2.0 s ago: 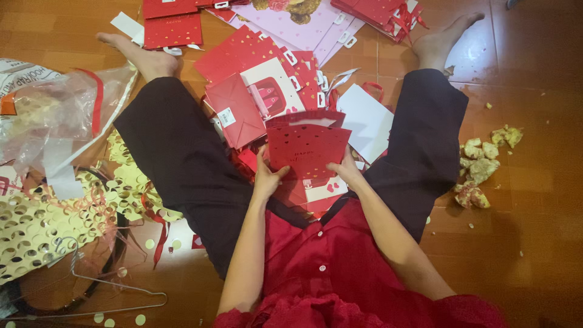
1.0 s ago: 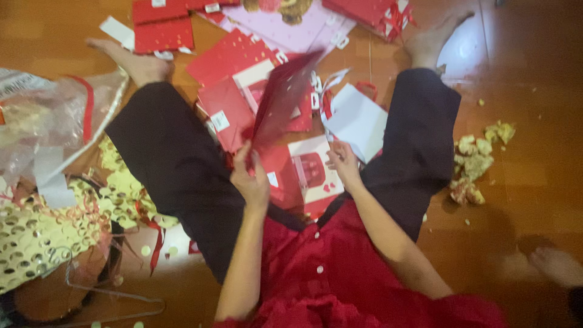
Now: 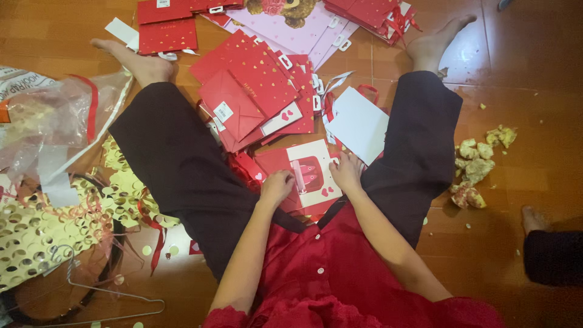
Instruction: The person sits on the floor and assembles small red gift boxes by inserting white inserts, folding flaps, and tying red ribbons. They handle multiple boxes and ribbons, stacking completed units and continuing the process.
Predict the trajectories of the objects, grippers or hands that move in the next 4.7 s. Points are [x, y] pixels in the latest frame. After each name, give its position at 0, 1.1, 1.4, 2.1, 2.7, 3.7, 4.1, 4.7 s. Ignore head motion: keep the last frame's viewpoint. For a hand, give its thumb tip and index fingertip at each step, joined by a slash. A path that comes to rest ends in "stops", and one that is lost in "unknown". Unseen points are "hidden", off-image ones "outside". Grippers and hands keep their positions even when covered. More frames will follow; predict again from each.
cream and red 'Packed with Love' gift bag: [301, 175] [303, 175] [310, 173] [313, 162] [312, 173] [303, 149] [308, 157] [311, 153]
left hand: [294, 179]/[293, 177] [321, 191]/[302, 180] [311, 187]/[305, 180] [318, 189]/[312, 190] [336, 218]/[326, 211] [284, 182]/[285, 174] [282, 182]/[281, 173] [285, 180]/[287, 169]
right hand: [328, 160]/[339, 146] [310, 172]/[310, 170] [318, 161]/[319, 154] [322, 188]/[319, 182] [310, 188]/[306, 175] [334, 149]/[366, 118] [339, 154]/[360, 122] [339, 155]/[360, 121]

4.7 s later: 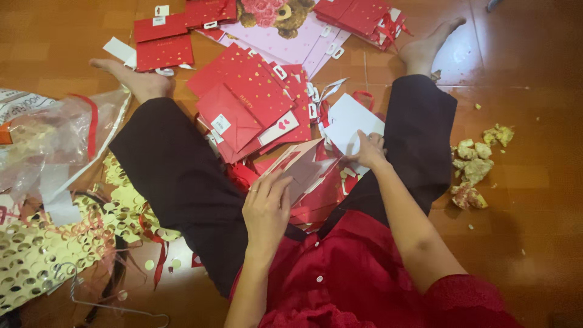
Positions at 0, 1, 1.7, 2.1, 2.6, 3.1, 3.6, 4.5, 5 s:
cream and red 'Packed with Love' gift bag: [299, 171] [283, 167] [273, 185] [295, 183] [320, 181] [320, 181] [320, 180] [296, 163] [297, 170]
white cardboard insert: [353, 127] [317, 130] [293, 179] [306, 185] hidden hidden hidden hidden hidden
left hand: [285, 188]/[286, 178] [303, 192]/[299, 176] [272, 198]/[267, 184] [269, 198]/[259, 168] [300, 213]/[306, 168] [292, 204]/[286, 161] [290, 198]/[281, 158] [272, 173]/[253, 154] [283, 179]/[266, 158]
right hand: [338, 161]/[358, 126] [325, 155]/[327, 105] [312, 194]/[297, 155] [326, 203]/[300, 173] [311, 190]/[303, 174] [293, 192]/[290, 179] [310, 191]/[312, 185] [318, 179]/[331, 151] [314, 177]/[320, 155]

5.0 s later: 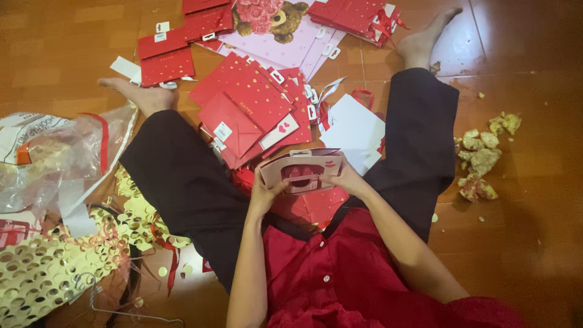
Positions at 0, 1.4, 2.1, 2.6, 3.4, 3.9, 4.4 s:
cream and red 'Packed with Love' gift bag: [302, 171] [281, 177] [286, 204] [283, 211] [327, 200] [297, 205] [296, 206]
left hand: [288, 182]/[271, 162] [275, 180]/[273, 171] [279, 184]/[279, 174] [276, 187]/[278, 177] [272, 215]/[263, 171] [279, 225]/[267, 233] [320, 202]/[325, 185]
right hand: [319, 178]/[325, 156] [317, 181]/[328, 148] [333, 168]/[334, 161] [329, 178]/[325, 158] [346, 163]/[335, 152] [344, 154]/[338, 157] [326, 143]/[320, 146]

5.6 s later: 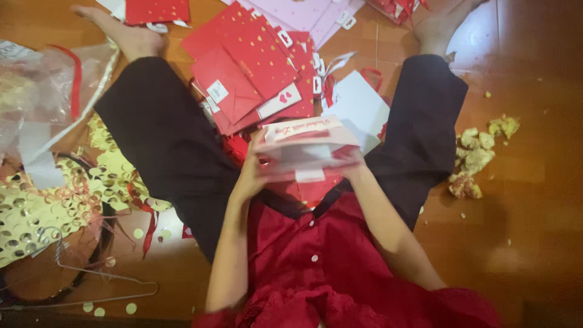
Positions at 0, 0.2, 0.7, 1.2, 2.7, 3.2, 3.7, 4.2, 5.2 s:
cream and red 'Packed with Love' gift bag: [305, 150] [299, 146] [296, 137] [217, 65] [238, 72] stops
red gift bag with gold hearts: [307, 190] [307, 190] [307, 190] [307, 190] [307, 190] [289, 151] [291, 144] [303, 154] [329, 157]
left hand: [286, 168]/[268, 129] [288, 160]/[273, 143] [281, 155]/[266, 145] [235, 121]/[229, 109] [326, 202]/[329, 194] [299, 172]/[299, 150] [313, 152]/[300, 150] [328, 179]/[325, 174] [336, 190]/[327, 187]
right hand: [331, 142]/[329, 128] [340, 134]/[343, 113] [318, 146]/[325, 140] [327, 133]/[323, 132] [322, 146]/[325, 137] [313, 158]/[316, 156] [308, 174]/[312, 173] [316, 167]/[310, 164] [318, 158]/[316, 151]

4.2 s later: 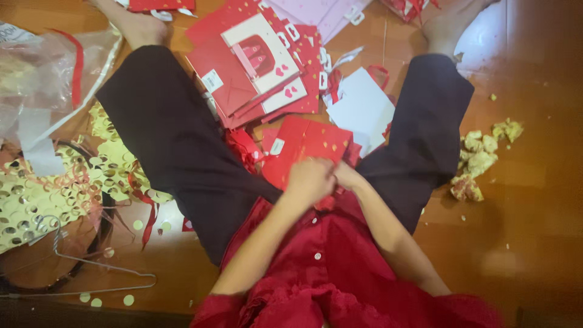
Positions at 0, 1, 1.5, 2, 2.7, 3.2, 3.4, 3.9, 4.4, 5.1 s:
red gift bag with gold hearts: [305, 150] [331, 154] [317, 165] [314, 158] [317, 166] [304, 158] [305, 155] [295, 157] [303, 158] [307, 152]
white cardboard insert: [362, 108] [362, 108] [362, 108] [362, 108] [362, 108] [362, 108] [359, 110] [364, 103] [303, 149] hidden
left hand: [330, 176]/[326, 171] [338, 188]/[329, 185] [294, 148]/[296, 139] [283, 140]/[276, 128] [309, 179]/[322, 161] [278, 157]/[282, 150] [276, 163]/[280, 148] [274, 166]/[269, 147] [270, 161]/[282, 129] [276, 166]/[280, 137]
right hand: [317, 164]/[311, 160] [319, 155]/[318, 147] [305, 156]/[303, 146] [309, 164]/[307, 152] [294, 173]/[293, 161] [360, 104]/[353, 96] [350, 126]/[375, 102] [373, 112]/[380, 105] [318, 133]/[314, 126] [290, 132]/[288, 118]

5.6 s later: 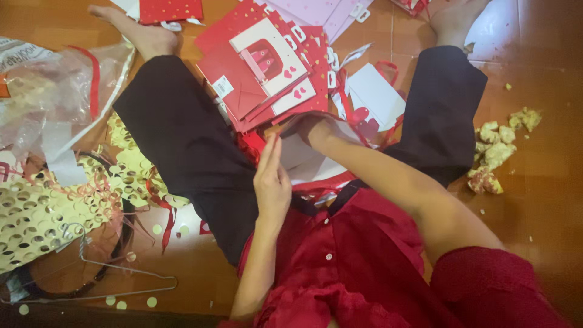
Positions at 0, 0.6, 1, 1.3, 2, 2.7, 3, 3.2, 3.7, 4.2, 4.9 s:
red gift bag with gold hearts: [314, 155] [317, 152] [316, 150] [320, 148] [310, 143] [310, 137] [310, 132] [310, 132] [296, 42] [260, 69] [260, 69]
red gift bag with gold hearts: [335, 184] [335, 184] [335, 184] [335, 184] [335, 184] [335, 184] [335, 184] [335, 184] [335, 184] [312, 159] [310, 153]
left hand: [277, 163]/[277, 135] [281, 173]/[284, 148] [281, 154]/[280, 139] [284, 152]/[283, 136] [297, 157]/[281, 127] [293, 154]/[283, 138] [295, 158]/[279, 131] [297, 156]/[288, 138] [264, 106]/[273, 88] [327, 172]/[331, 158] [317, 176]/[318, 154]
right hand: [307, 131]/[305, 126] [292, 159]/[285, 142] [325, 165]/[310, 155] [383, 147]/[390, 132] [331, 147]/[335, 123] [332, 139]/[331, 129] [332, 138]/[333, 129] [332, 137]/[332, 127] [339, 131]/[337, 125] [339, 135]/[336, 134] [340, 152]/[347, 145]

